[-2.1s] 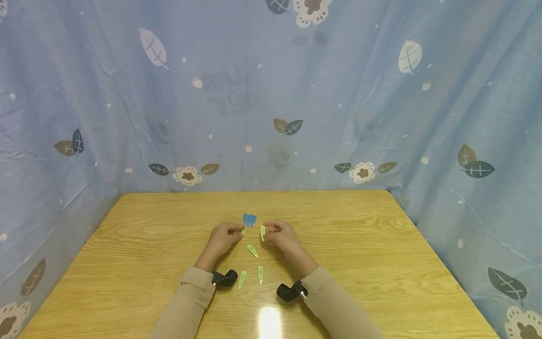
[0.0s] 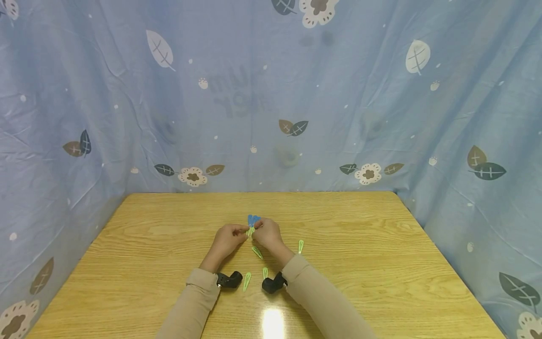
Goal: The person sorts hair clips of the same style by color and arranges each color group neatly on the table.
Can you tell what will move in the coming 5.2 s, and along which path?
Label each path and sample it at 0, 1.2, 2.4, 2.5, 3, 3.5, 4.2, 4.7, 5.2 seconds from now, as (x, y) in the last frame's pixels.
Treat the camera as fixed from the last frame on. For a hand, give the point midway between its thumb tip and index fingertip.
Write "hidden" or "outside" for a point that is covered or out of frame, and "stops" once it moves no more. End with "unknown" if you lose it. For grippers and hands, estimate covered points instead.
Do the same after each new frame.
light green snap hair clip: (301, 247) (301, 247) (301, 247) (301, 246) (303, 244) (304, 243) (290, 245) (278, 241) (264, 236)
right hand: (255, 234) (291, 234) (304, 247) (303, 248) (306, 247) (306, 242) (291, 244) (279, 239) (265, 234)

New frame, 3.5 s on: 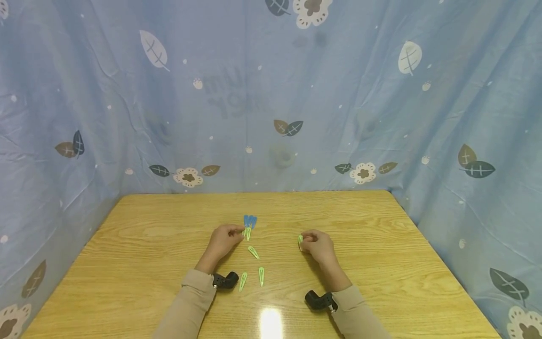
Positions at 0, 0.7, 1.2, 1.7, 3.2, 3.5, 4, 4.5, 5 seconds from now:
light green snap hair clip: (300, 242) (286, 244) (274, 241) (260, 236) (252, 232) stops
right hand: (302, 242) (287, 243) (275, 238) (261, 234) (253, 234) (253, 234) (256, 234) (256, 234) (259, 239)

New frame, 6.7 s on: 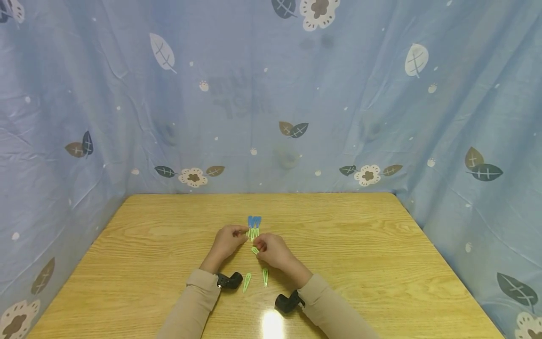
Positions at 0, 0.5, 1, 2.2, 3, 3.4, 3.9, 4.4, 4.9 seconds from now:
light green snap hair clip: (255, 250) (257, 250) (261, 242) (262, 234) stops
right hand: (256, 252) (257, 251) (262, 242) (262, 234) (262, 234) (265, 235) (268, 244) (270, 265) (268, 271)

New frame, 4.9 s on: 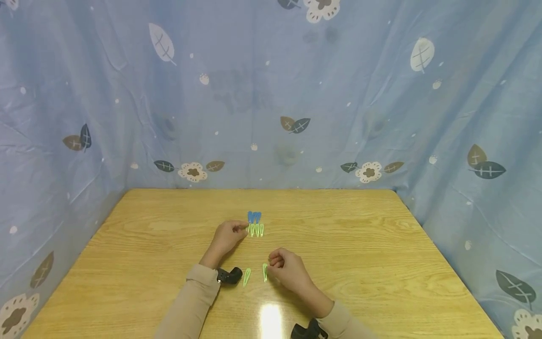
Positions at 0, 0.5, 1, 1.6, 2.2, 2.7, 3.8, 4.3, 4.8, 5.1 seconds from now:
light green snap hair clip: (265, 272) (265, 270) (265, 269) (266, 264) (270, 245) (269, 234) stops
right hand: (268, 267) (266, 272) (269, 274) (267, 265) (270, 244) (270, 233) (269, 230) (268, 231) (268, 233) (264, 243)

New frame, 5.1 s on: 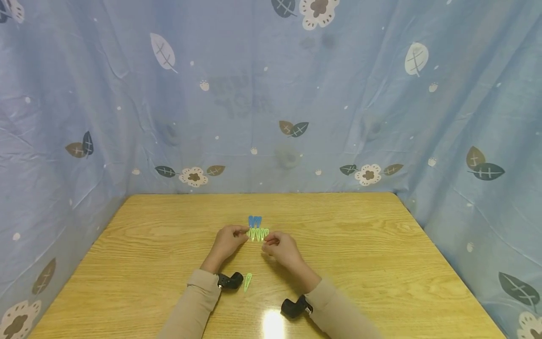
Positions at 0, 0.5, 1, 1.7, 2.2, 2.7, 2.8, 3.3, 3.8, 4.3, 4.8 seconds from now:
light green snap hair clip: (247, 282) (247, 282) (247, 282) (248, 279) (249, 279) (250, 278) (250, 277) (251, 275) (258, 260) (266, 249) (272, 239)
right hand: (264, 246) (257, 268) (253, 282) (249, 284) (250, 284) (254, 282) (254, 282) (254, 277) (259, 261) (268, 249) (274, 239)

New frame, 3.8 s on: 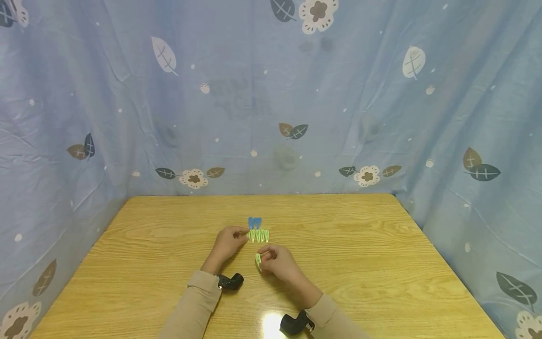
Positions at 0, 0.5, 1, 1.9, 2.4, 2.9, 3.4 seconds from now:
light green snap hair clip: (258, 261) (266, 250) (272, 240) stops
right hand: (259, 261) (268, 250) (274, 240) (273, 235) (273, 236) (273, 236) (278, 234)

